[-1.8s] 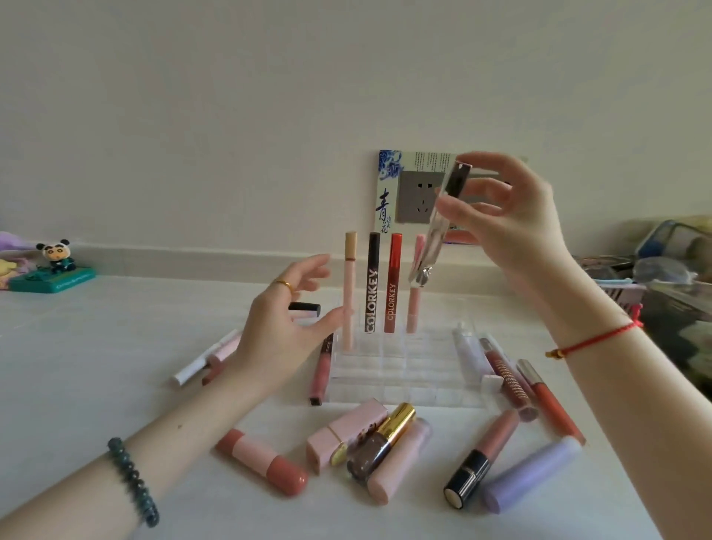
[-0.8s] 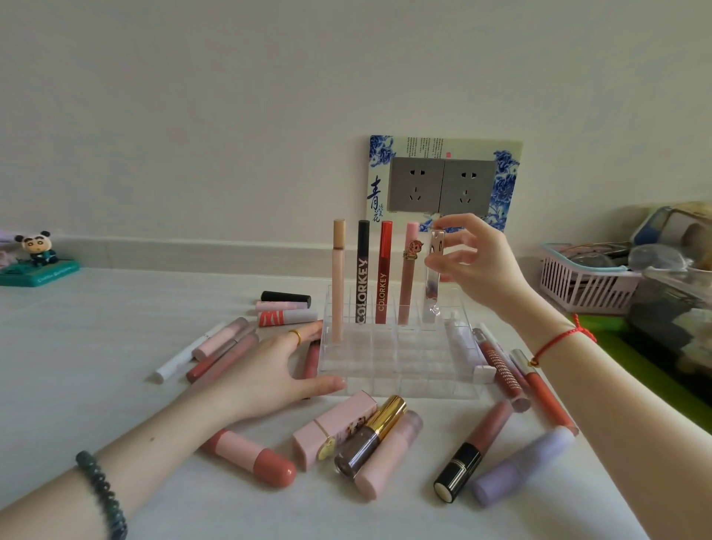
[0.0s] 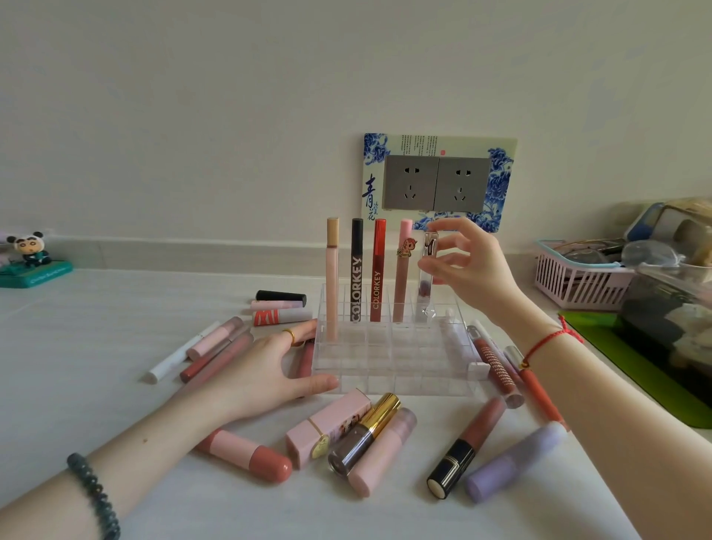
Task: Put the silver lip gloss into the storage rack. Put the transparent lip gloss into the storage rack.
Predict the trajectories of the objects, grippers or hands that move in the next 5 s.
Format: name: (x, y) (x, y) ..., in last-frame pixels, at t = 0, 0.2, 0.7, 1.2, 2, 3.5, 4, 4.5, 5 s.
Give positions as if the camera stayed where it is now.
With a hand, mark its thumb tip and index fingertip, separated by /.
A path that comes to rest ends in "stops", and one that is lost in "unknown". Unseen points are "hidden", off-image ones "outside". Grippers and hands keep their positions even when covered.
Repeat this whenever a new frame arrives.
transparent lip gloss with angel cap: (462, 346) (462, 346) (462, 346) (462, 346) hidden (497, 261) (466, 238) (448, 261) (443, 274)
left hand: (340, 383)/(326, 309) (340, 381)/(325, 308) (341, 382)/(328, 309) (329, 357)/(316, 299) (511, 361)/(516, 308) (514, 328)/(503, 238) (332, 317)/(329, 285) (322, 351)/(316, 309) (323, 349)/(317, 308)
right hand: (419, 260)/(428, 226) (417, 265)/(425, 228) (416, 266)/(426, 224) (495, 260)/(500, 224) (459, 313)/(445, 298) (490, 230)/(483, 188) (469, 218)/(471, 179) (450, 242)/(448, 208) (445, 261)/(445, 227)

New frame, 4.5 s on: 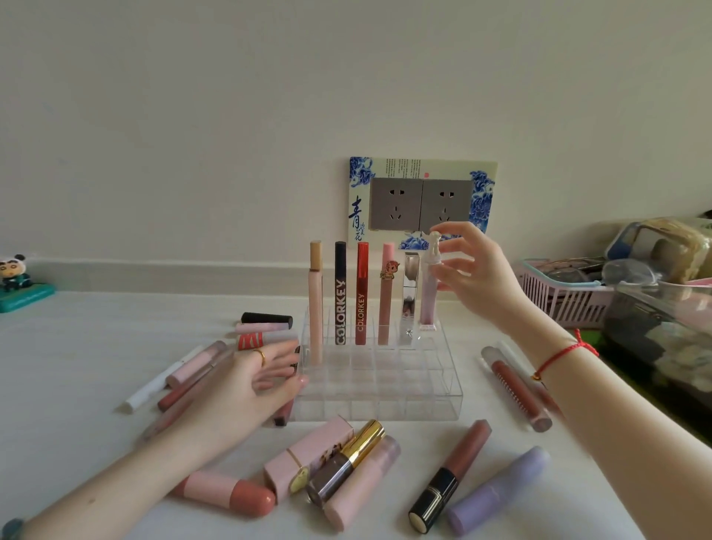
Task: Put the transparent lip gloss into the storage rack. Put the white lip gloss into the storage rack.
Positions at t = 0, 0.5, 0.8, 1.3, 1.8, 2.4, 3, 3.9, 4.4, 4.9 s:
transparent lip gloss with angel cap: (431, 283) (426, 297) stops
slim white lip gloss: (522, 376) (522, 376) (522, 376) (522, 376) (522, 376) (519, 381) (508, 308) (325, 302) (322, 317) (321, 317)
right hand: (432, 264)/(429, 231) (428, 283)/(427, 249) (427, 288)/(428, 243) (425, 293)/(433, 238) (501, 281)/(495, 248) (498, 362)/(497, 342) (496, 304)/(491, 282) (337, 297)/(342, 279) (336, 309)/(340, 291) (336, 310)/(342, 289)

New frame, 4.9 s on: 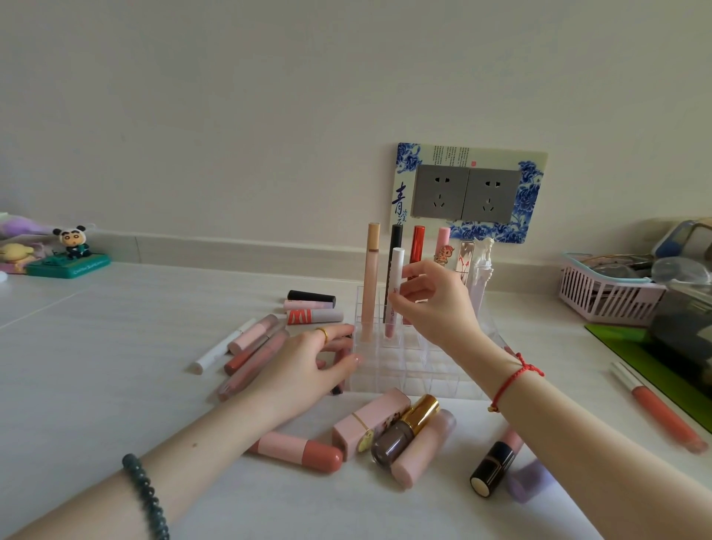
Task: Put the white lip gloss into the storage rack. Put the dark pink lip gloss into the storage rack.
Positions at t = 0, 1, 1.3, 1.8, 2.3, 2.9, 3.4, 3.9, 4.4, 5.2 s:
dark pink lip gloss with black cap: (338, 384) (338, 384) (338, 384) (338, 384) (327, 365) (330, 285) (419, 261) (430, 276) (420, 297) (419, 296)
left hand: (358, 353)/(355, 317) (352, 330)/(347, 286) (277, 290)/(278, 256) (341, 392)/(321, 337) (340, 381)/(315, 369) (345, 353)/(341, 299) (407, 328)/(408, 294) (372, 323)/(356, 297) stops
right hand: (389, 291)/(397, 271) (418, 243)/(423, 241) (357, 263)/(352, 258) (323, 329)/(316, 324) (319, 323)/(315, 318) (342, 246)/(342, 203) (420, 233)/(428, 201) (426, 256)/(431, 232) (414, 278)/(420, 254) (413, 287)/(420, 264)

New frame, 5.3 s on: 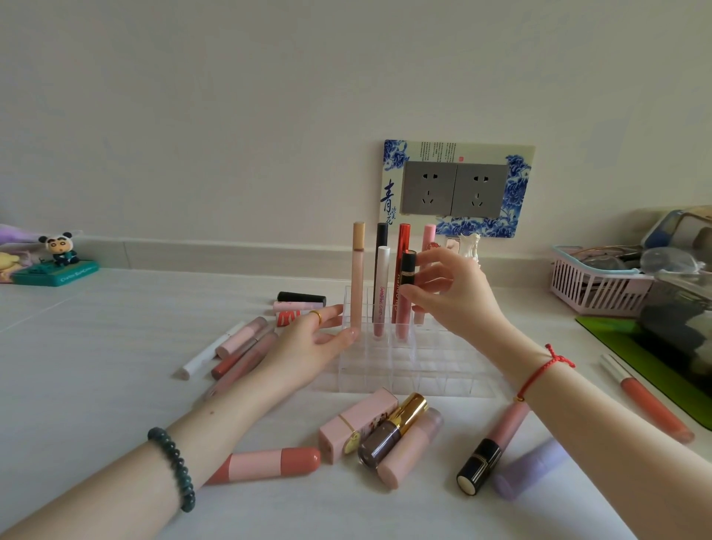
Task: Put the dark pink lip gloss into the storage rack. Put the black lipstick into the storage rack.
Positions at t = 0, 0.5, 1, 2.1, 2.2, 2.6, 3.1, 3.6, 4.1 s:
lipstick with black and gold cap: (494, 446) (494, 446) (486, 442) (483, 353) (491, 316) (452, 262) (432, 283) (426, 297) (425, 296)
left hand: (357, 328)/(340, 299) (355, 321)/(341, 292) (487, 523)/(495, 428) (442, 380)/(444, 354) (404, 346)/(404, 322) (355, 367)/(337, 312) (350, 370)/(342, 325) (351, 369)/(344, 322) (351, 367)/(341, 319)
right hand: (400, 286)/(406, 263) (428, 256)/(436, 239) (505, 422)/(486, 398) (498, 367)/(483, 354) (502, 330)/(488, 319) (452, 266)/(450, 255) (427, 284)/(434, 269) (420, 295)/(429, 280) (420, 295)/(423, 280)

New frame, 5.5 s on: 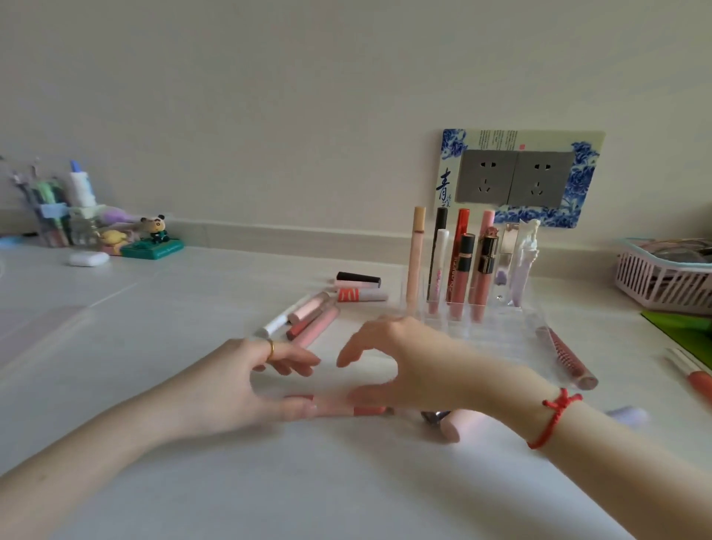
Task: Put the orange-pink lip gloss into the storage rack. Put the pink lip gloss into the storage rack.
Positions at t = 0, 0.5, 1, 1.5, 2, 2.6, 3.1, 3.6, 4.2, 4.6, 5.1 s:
orange-pink capsule-shaped lip gloss: (335, 406) (335, 396) (410, 265) (418, 278) (414, 296) stops
frosted pink lip gloss: (315, 327) (315, 327) (315, 327) (315, 327) (315, 327) (315, 327) (315, 327) (315, 327) (304, 334) (308, 333) (343, 283)
left hand: (321, 418)/(324, 367) (316, 409)/(323, 397) (396, 300)/(401, 286) (429, 273)/(423, 275) (422, 293)/(418, 286) (424, 296)/(419, 286) (416, 282)/(407, 268) (308, 274)/(304, 258) (300, 364)/(313, 322) (303, 369)/(312, 321) (343, 347)/(341, 268)
right hand: (342, 390)/(326, 354) (347, 394)/(346, 379) (404, 263)/(406, 238) (412, 266)/(421, 247) (409, 283)/(415, 266) (411, 288)/(419, 264) (415, 270)/(427, 247) (356, 265)/(363, 237) (318, 309)/(322, 289) (322, 305)/(325, 288) (333, 262)/(350, 218)

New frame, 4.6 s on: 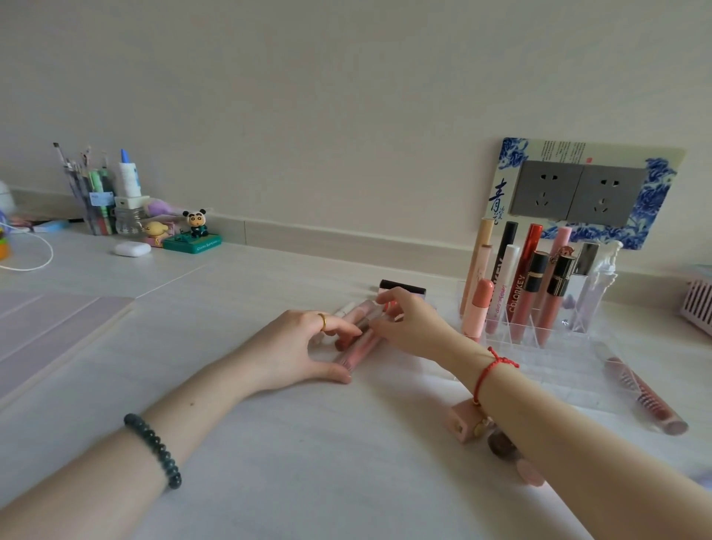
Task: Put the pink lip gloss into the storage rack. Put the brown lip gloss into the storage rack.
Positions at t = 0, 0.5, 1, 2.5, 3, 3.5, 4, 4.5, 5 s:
frosted pink lip gloss: (362, 345) (420, 299) (576, 227) (635, 294) (634, 306) (644, 309) outside stops
brown lip gloss with white stripes: (640, 389) (640, 389) (640, 389) (640, 389) (640, 389) (640, 389) (640, 389) (640, 389) (648, 410)
left hand: (357, 383)/(370, 334) (407, 366)/(413, 282) (547, 274)/(544, 229) (587, 286)/(585, 253) (582, 290)/(583, 260) (582, 289)/(584, 261) (671, 319)/(656, 279) (701, 420)/(677, 355) (679, 421)/(649, 374)
right hand: (372, 315)/(374, 296) (404, 274)/(424, 228) (532, 227)/(579, 154) (581, 281)/(594, 252) (577, 295)/(583, 265) (574, 299)/(579, 270) (687, 279)/(690, 243) (662, 343)/(639, 326) (600, 346)/(587, 344)

